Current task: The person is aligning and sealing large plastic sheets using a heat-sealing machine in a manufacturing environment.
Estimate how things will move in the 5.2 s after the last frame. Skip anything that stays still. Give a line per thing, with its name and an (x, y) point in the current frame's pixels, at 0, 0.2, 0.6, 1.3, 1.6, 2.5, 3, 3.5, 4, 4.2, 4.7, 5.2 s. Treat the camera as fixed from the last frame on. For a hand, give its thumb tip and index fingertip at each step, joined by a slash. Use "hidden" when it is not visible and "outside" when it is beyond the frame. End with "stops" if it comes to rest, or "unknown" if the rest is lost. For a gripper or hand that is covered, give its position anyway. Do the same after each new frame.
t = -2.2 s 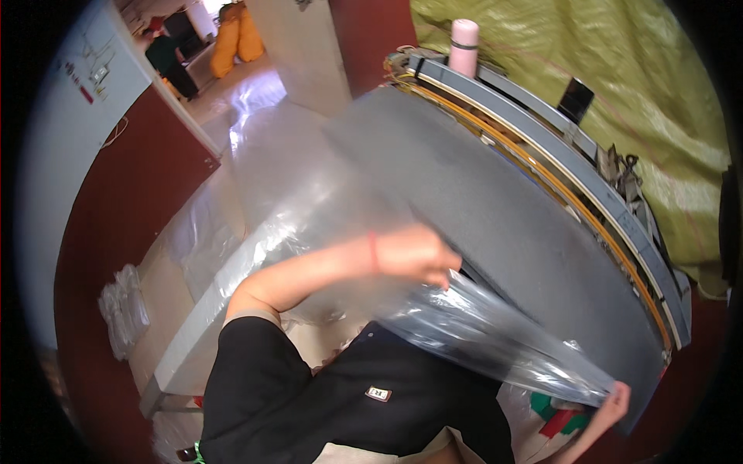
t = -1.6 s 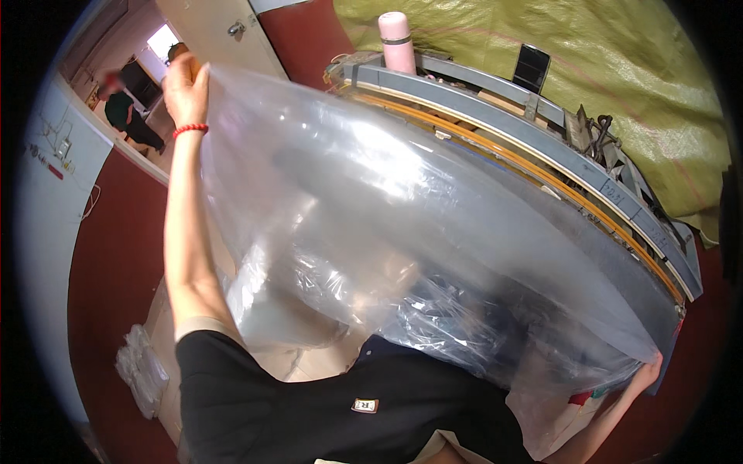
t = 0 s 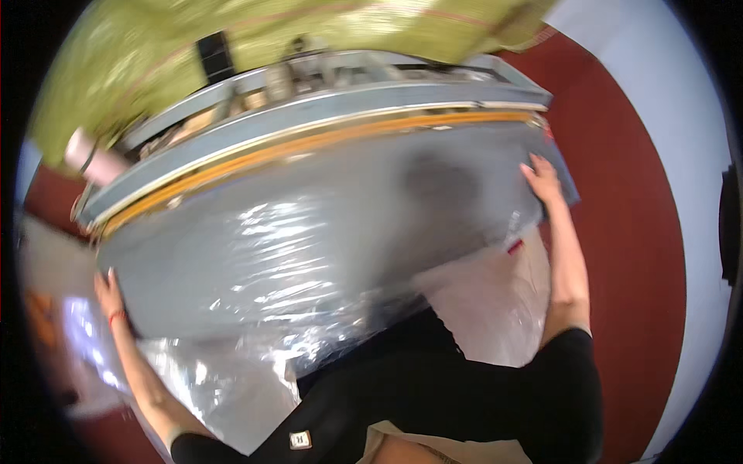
large clear plastic sheet: (325, 267) (303, 280) (372, 325) stops
clear plastic sheet: hidden hidden (198, 422) (220, 416) (222, 424) (239, 447) (209, 424) (351, 304) (358, 265) (378, 262) (381, 244) (386, 245)
left hand: (105, 285)/(93, 284) (100, 297)/(87, 289) (183, 417)/(167, 417) (221, 460)/(213, 462) outside outside (132, 372)/(113, 353) (134, 257)/(124, 243) (179, 274)/(168, 253) (177, 275)/(164, 253) (177, 280)/(164, 257) (178, 284)/(168, 266)
right hand: (522, 164)/(532, 151) (518, 129)/(516, 122) unknown

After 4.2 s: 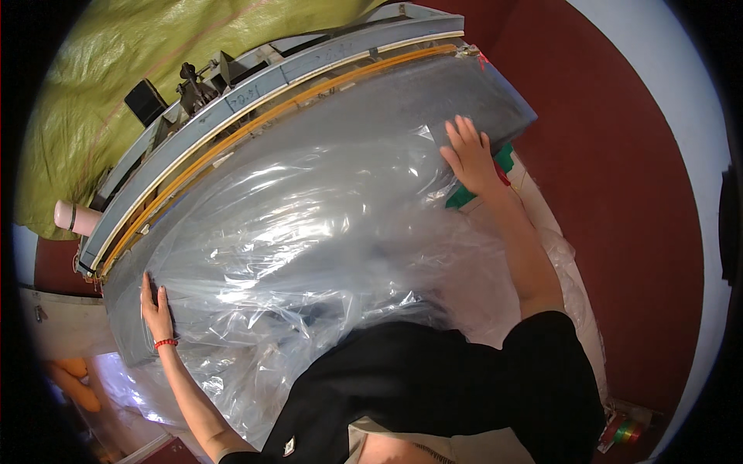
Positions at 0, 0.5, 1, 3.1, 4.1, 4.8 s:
large clear plastic sheet: (348, 296) (348, 296) (348, 296) (297, 291) (297, 263) (313, 243)
clear plastic sheet: (313, 232) (309, 214) (316, 214) (237, 277) (268, 228) (292, 193)
left hand: (159, 289)/(146, 273) (160, 294)/(146, 277) (160, 296)/(149, 283) (146, 329)/(129, 309) (101, 284)/(102, 282) (108, 265)/(112, 269)
right hand: (446, 150)/(453, 126) (436, 90)/(438, 79) (421, 106)/(429, 110) (503, 81)/(511, 85) (541, 71)/(533, 74) (458, 49)/(462, 54)

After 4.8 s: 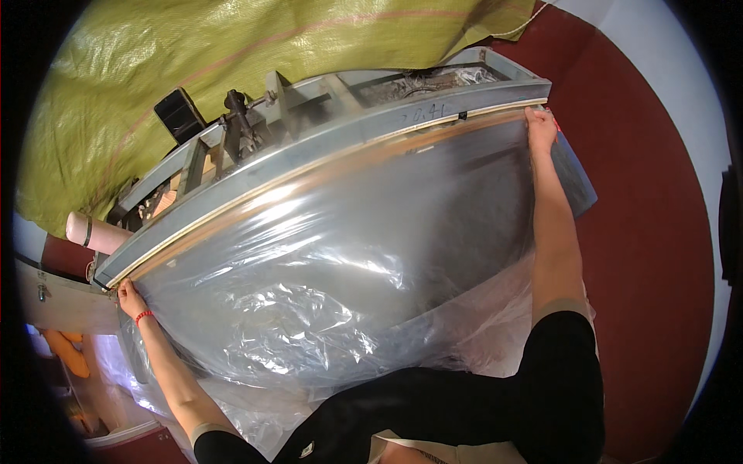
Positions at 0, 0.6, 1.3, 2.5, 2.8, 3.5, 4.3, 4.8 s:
large clear plastic sheet: (348, 290) (343, 305) (304, 343) (337, 324) (369, 295) (401, 268) (391, 270) (400, 270)
clear plastic sheet: (342, 255) (329, 275) (243, 386) (316, 306) (360, 269) (408, 251) (406, 255) (417, 256)
left hand: (123, 278)/(127, 283) (124, 286)/(126, 285) (154, 391)/(152, 388) (138, 317)/(131, 312) (131, 310)/(127, 315) (523, 244)/(514, 237) (521, 258)/(515, 247) (545, 252)/(543, 246)
right hand: (528, 108)/(530, 114) (540, 103)/(531, 110) (228, 287)/(202, 259) (580, 158)/(582, 165) (583, 165)/(588, 168) (571, 159)/(573, 162) stops

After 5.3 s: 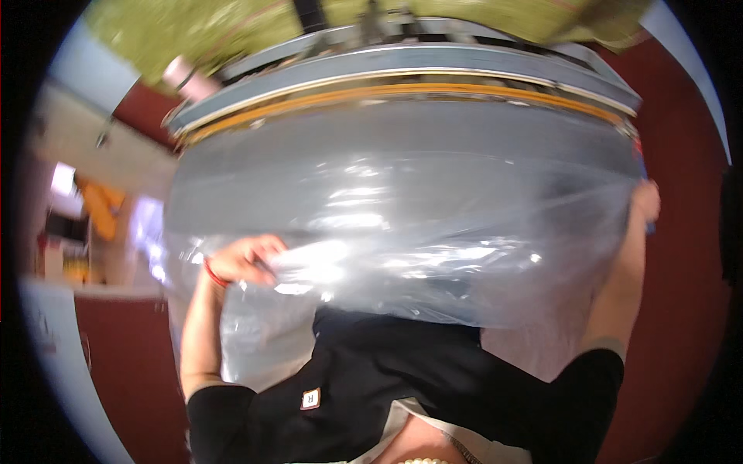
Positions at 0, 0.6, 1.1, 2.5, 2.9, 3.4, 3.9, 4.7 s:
large clear plastic sheet: (389, 255) (371, 254) (350, 264) (393, 199) (379, 207) (309, 263) (351, 257) (405, 219)
clear plastic sheet: (401, 238) (349, 226) (355, 232) (399, 172) (381, 183) (304, 240) (348, 246) (409, 198)
left hand: (274, 285)/(286, 258) (241, 239)/(228, 212) (253, 195)/(249, 180) (201, 139)/(204, 139) (204, 149)/(205, 147) (196, 200)/(197, 198) (204, 273)/(202, 270) (178, 182)/(175, 184)
right hand: (644, 179)/(649, 185) (646, 180)/(650, 185) (658, 184)/(654, 187) (632, 117)/(628, 120) (656, 150)/(657, 152) (274, 164)/(267, 136) (618, 146)/(618, 145) (650, 194)/(652, 199)

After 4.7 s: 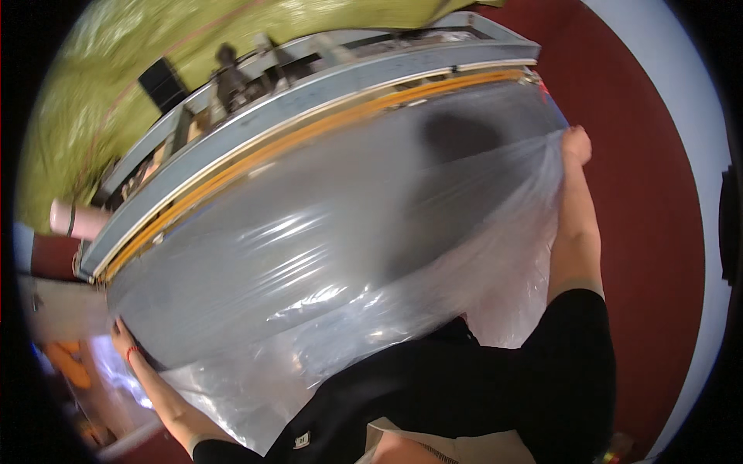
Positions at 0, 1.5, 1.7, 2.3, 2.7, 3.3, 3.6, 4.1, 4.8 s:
large clear plastic sheet: (354, 273) (359, 282) (359, 308) (352, 288) (360, 297) (345, 265) (343, 264) (336, 270) (359, 356)
clear plastic sheet: (348, 249) (372, 281) (357, 281) (346, 284) (357, 270) (341, 240) (333, 240) (331, 252) (346, 335)
left hand: (116, 317)/(114, 319) (197, 385)/(201, 317) (230, 361)/(234, 358) (245, 320)/(235, 307) (221, 244)/(215, 242) (132, 243)/(138, 249) (132, 242)/(135, 247) (128, 257)/(139, 265) (228, 292)/(230, 292)
right hand: (573, 129)/(575, 132) (566, 123)/(569, 126) (570, 126)/(573, 127) (570, 126)/(572, 128) (591, 127)/(588, 128) (492, 72)/(494, 78) (500, 73)/(503, 77) (508, 72)/(506, 74) (281, 259)/(256, 243)

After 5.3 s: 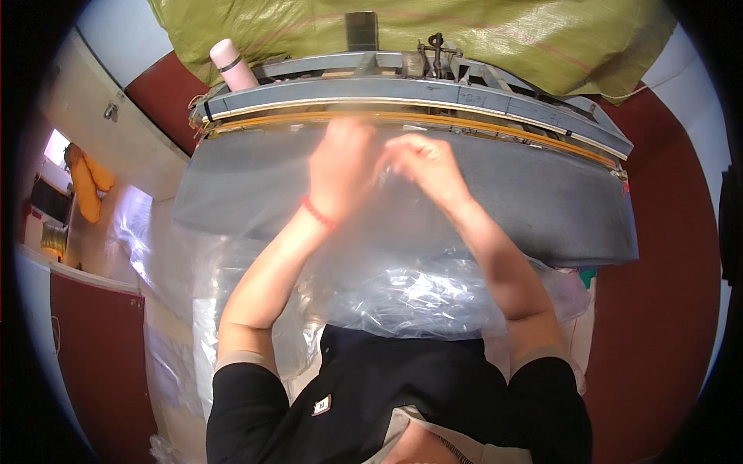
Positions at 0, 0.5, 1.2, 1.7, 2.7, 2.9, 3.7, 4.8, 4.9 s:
large clear plastic sheet: (401, 267) (387, 246) (472, 243) (449, 243) (388, 230) (381, 246) (407, 239) (424, 219) (421, 220)
clear plastic sheet: (401, 249) (380, 219) (474, 225) (480, 227) (392, 203) (390, 211) (416, 216) (427, 204) (424, 205)
left hand: (375, 157)/(370, 142) (266, 242)/(265, 236) (329, 132)/(327, 133) (588, 252)/(583, 249) (225, 156)/(225, 138) (265, 190)/(257, 167) (305, 144)/(301, 138) (241, 127)/(247, 128) (240, 127)/(245, 128)
right hand: (401, 145)/(394, 144) (624, 204)/(624, 211) (626, 209)/(626, 215) (624, 209)/(623, 215) (630, 210)/(631, 217) (627, 208)/(629, 215) (661, 232)/(656, 229) (617, 167)/(617, 169) (616, 166)/(616, 168)

